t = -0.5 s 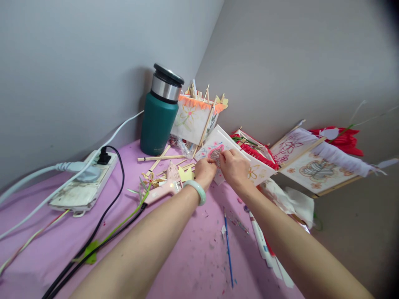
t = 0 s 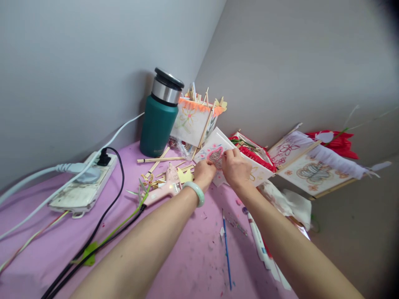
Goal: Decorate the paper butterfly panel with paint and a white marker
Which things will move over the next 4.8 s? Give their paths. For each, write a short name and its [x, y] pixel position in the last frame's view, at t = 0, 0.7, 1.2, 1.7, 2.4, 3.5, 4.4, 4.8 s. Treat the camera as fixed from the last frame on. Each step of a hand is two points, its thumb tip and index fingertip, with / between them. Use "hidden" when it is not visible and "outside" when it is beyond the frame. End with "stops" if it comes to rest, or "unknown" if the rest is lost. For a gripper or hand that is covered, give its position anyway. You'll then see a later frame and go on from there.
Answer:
right hand: [226, 156]/[226, 156] [223, 157]/[220, 158] stops

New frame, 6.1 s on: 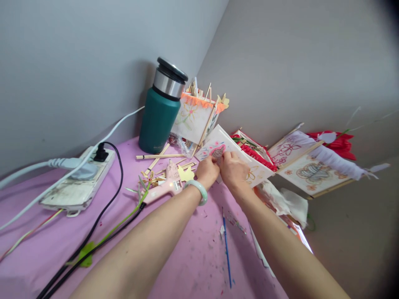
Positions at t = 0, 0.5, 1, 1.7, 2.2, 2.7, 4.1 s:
left hand: [216, 164]/[218, 162] [217, 164]/[219, 163] [218, 163]/[219, 163] [217, 164]/[219, 163] [217, 164]/[220, 163] [217, 164]/[220, 162] [219, 160]/[224, 155]
right hand: [224, 157]/[225, 158] [226, 158]/[226, 158] [226, 158]/[228, 159] [226, 161]/[227, 158] [226, 156]/[227, 157] [228, 155]/[230, 154] [243, 228]/[238, 223]

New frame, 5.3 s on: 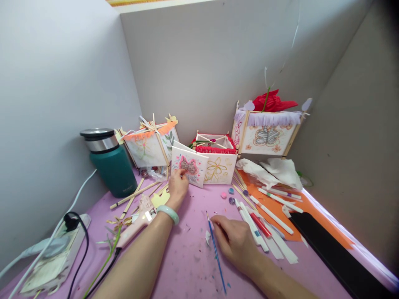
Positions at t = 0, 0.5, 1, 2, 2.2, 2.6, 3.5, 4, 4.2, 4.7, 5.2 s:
white paper panel with pink butterfly: [189, 167] [189, 167] [189, 167] [189, 167] [189, 167] [189, 167] [189, 167] [189, 167] [189, 167] [189, 166] [202, 182]
left hand: [183, 175]/[187, 171] [184, 175]/[187, 167] [185, 174]/[189, 164] [220, 212]/[219, 216] [215, 215]/[214, 221] [217, 219]/[221, 221] [224, 236]/[231, 225] [201, 206]/[198, 212] [182, 192]/[187, 204] [179, 198]/[181, 200] [173, 184]/[176, 184]
right hand: [217, 224]/[211, 223] [218, 225]/[212, 224] [217, 225]/[212, 223] [224, 219]/[220, 217] [221, 223]/[217, 219] [223, 221]/[219, 218] [228, 216]/[223, 214] [233, 209]/[228, 208] [231, 191]/[226, 195] [201, 176]/[199, 179] [219, 193]/[216, 195]

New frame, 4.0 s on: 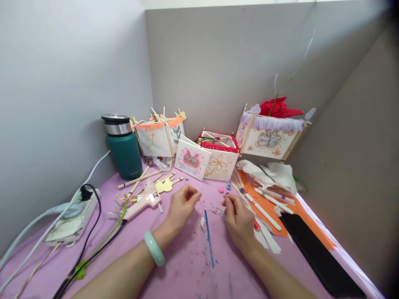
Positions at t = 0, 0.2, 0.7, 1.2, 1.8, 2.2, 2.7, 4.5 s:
white paper panel with pink butterfly: [192, 159] [192, 159] [191, 160] [201, 176] [185, 170] [188, 176] [198, 198] [197, 203]
thin blue paintbrush: [208, 234] [208, 234] [208, 234] [208, 234] [207, 237] [205, 242] [263, 180] [214, 191]
small pink paint pot: [221, 190] [221, 190] [221, 190] [221, 190] [221, 190] [221, 190] [221, 190] [205, 197]
left hand: [200, 194]/[197, 199] [184, 180]/[187, 192] [181, 186]/[182, 188] [177, 172]/[180, 173] [170, 173]/[171, 171] [173, 178]/[173, 176] [183, 192]/[183, 194] [202, 188]/[201, 211]
right hand: [228, 200]/[224, 199] [228, 185]/[224, 188] [203, 170]/[201, 172] [217, 185]/[214, 187] [209, 241]/[209, 241] [206, 241]/[207, 243] [262, 179]/[259, 179] [208, 191]/[202, 197]

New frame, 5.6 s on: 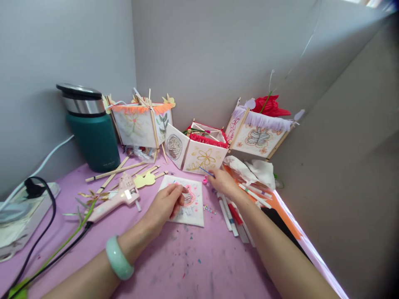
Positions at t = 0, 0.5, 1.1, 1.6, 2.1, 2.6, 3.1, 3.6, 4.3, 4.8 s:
thin blue paintbrush: [211, 175] [231, 164] [224, 168] [220, 171] [219, 172] [221, 172] [221, 171] [219, 172] [222, 196] [220, 196]
left hand: [184, 184]/[187, 194] [165, 188]/[163, 190] [158, 194]/[159, 193] [162, 195]/[162, 195] [162, 196]/[162, 195] stops
right hand: [208, 175]/[207, 176] [225, 160]/[221, 170] [217, 167]/[215, 173] [213, 171]/[213, 178] [213, 171]/[211, 175] [217, 171]/[214, 174] [216, 171]/[216, 177] [213, 170]/[210, 178] [211, 195]/[209, 204] [211, 195]/[209, 205]

